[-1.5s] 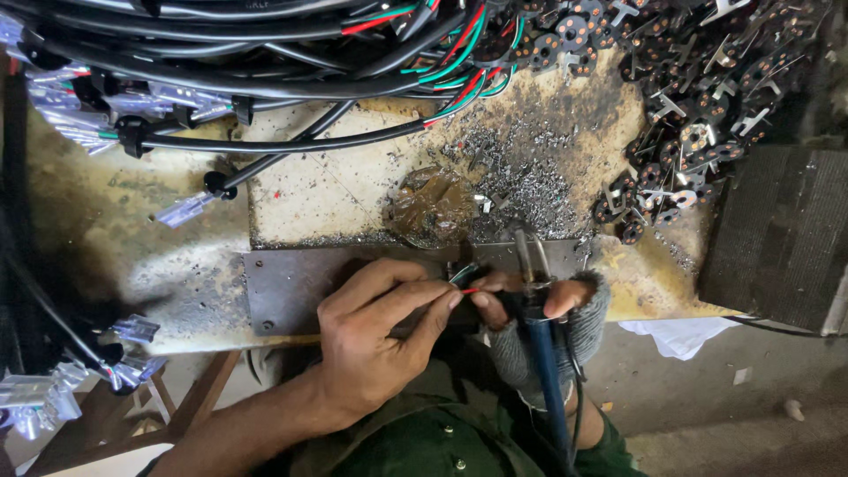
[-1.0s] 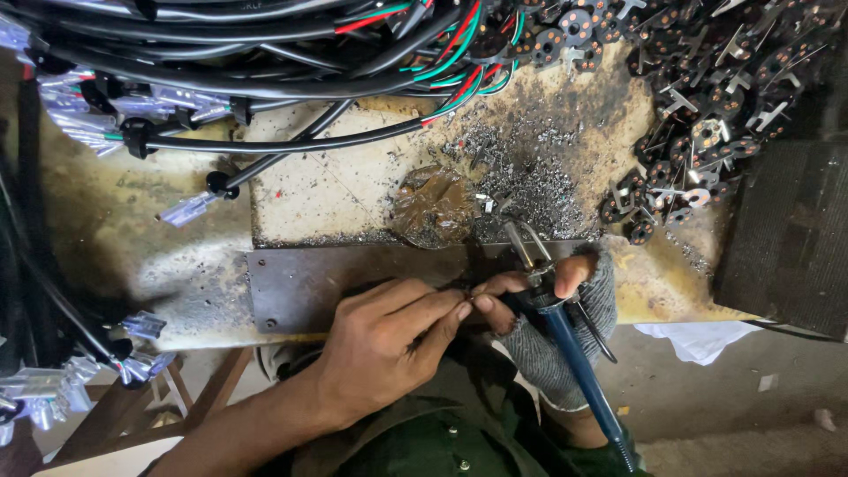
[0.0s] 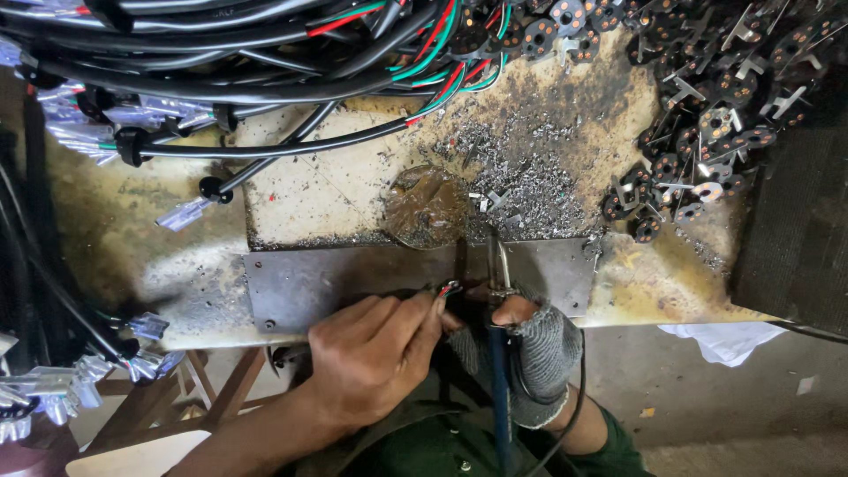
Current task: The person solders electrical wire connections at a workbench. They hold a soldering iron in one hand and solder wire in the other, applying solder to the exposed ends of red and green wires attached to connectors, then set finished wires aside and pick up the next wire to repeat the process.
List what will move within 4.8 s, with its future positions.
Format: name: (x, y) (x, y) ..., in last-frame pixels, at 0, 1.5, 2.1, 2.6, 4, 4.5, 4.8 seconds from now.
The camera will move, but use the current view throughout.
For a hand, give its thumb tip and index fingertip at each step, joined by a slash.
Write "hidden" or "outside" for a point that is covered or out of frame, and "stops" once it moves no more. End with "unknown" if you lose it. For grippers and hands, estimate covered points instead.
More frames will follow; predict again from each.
blue-handled soldering iron: (500, 338) (546, 385) (532, 396) (541, 395) (552, 360) (704, 220) (633, 303)
black contact disc with metal tab: hidden hidden hidden hidden hidden (675, 188) (542, 252)
right hand: (501, 313)/(482, 323) (507, 350)/(523, 346) (500, 343)/(520, 352) (517, 352)/(529, 358) (526, 338)/(549, 321) (652, 172)/(731, 154) (559, 263)/(623, 252)

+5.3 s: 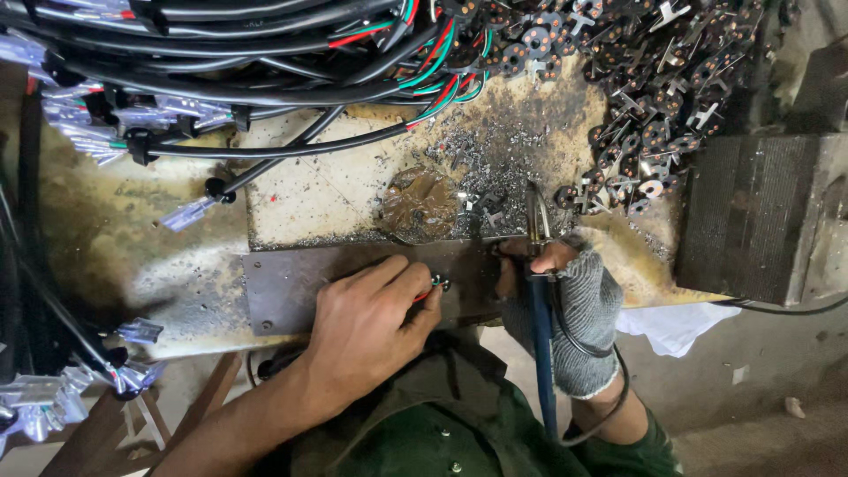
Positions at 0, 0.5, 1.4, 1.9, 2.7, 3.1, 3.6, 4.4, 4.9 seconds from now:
blue-handled soldering iron: (541, 302) (519, 337) (543, 314) (596, 306) (506, 323) (503, 318) (505, 319) (546, 337) (535, 325)
black cable with red and green wires: (409, 306) (409, 306) (413, 299) (414, 299) (381, 322) hidden hidden hidden hidden
black cable with red and green wires: hidden hidden hidden hidden hidden hidden hidden (402, 344) (436, 320)
black contact disc with metal tab: (501, 249) hidden hidden hidden (461, 271) (448, 276) stops
black contact disc with metal tab: hidden (570, 243) (570, 243) (571, 246) (591, 238) stops
left hand: (437, 295)/(416, 298) (438, 294)/(416, 296) (437, 290)/(417, 292) (435, 287)/(415, 291) (416, 316)/(379, 260) (151, 201)/(75, 159) (20, 318)/(20, 315) (392, 357)/(389, 338) (458, 329)/(448, 316)
right hand: (505, 262)/(543, 260) (526, 300)/(513, 302) (484, 287)/(530, 262) (546, 279)/(653, 246) (455, 291)/(504, 286) (455, 293)/(501, 285) (449, 293)/(504, 279) (485, 302)/(542, 288) (459, 318)/(518, 288)

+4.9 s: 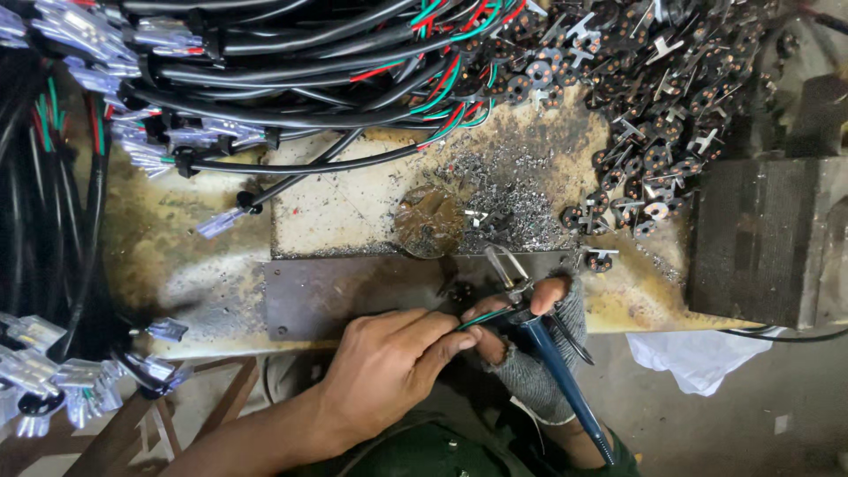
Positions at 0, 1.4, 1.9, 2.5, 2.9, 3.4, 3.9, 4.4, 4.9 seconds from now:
blue-handled soldering iron: (543, 344) (528, 344) (528, 345) (519, 357) (521, 400) (525, 404) (544, 401) (556, 405) (519, 382)
black cable with red and green wires: (444, 335) (415, 319) (383, 288) (415, 328) (426, 323) stops
left hand: (464, 343)/(455, 330) (441, 313)/(436, 301) (401, 274)/(398, 261) (447, 318)/(441, 307) (451, 319)/(442, 304) (454, 315)/(442, 306) stops
right hand: (468, 335)/(526, 306) (466, 310)/(500, 307) (477, 312)/(510, 297) (482, 336)/(528, 313) (508, 359)/(512, 365) (502, 363)/(509, 364) (518, 371)/(516, 383) (532, 367)/(533, 375) (515, 359)/(520, 352)

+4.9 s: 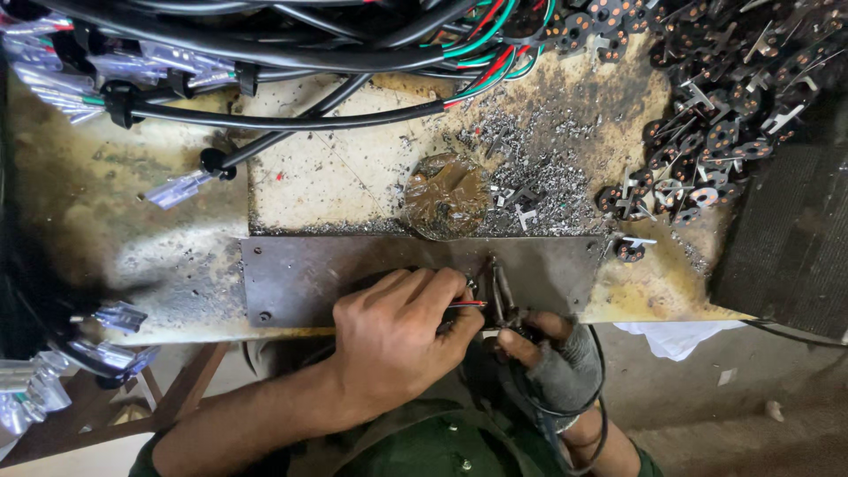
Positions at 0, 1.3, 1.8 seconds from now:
blue-handled soldering iron: (519, 364) (545, 340) (546, 328)
right hand: (517, 341)/(522, 333) (476, 298)/(541, 297) (476, 287)/(533, 278)

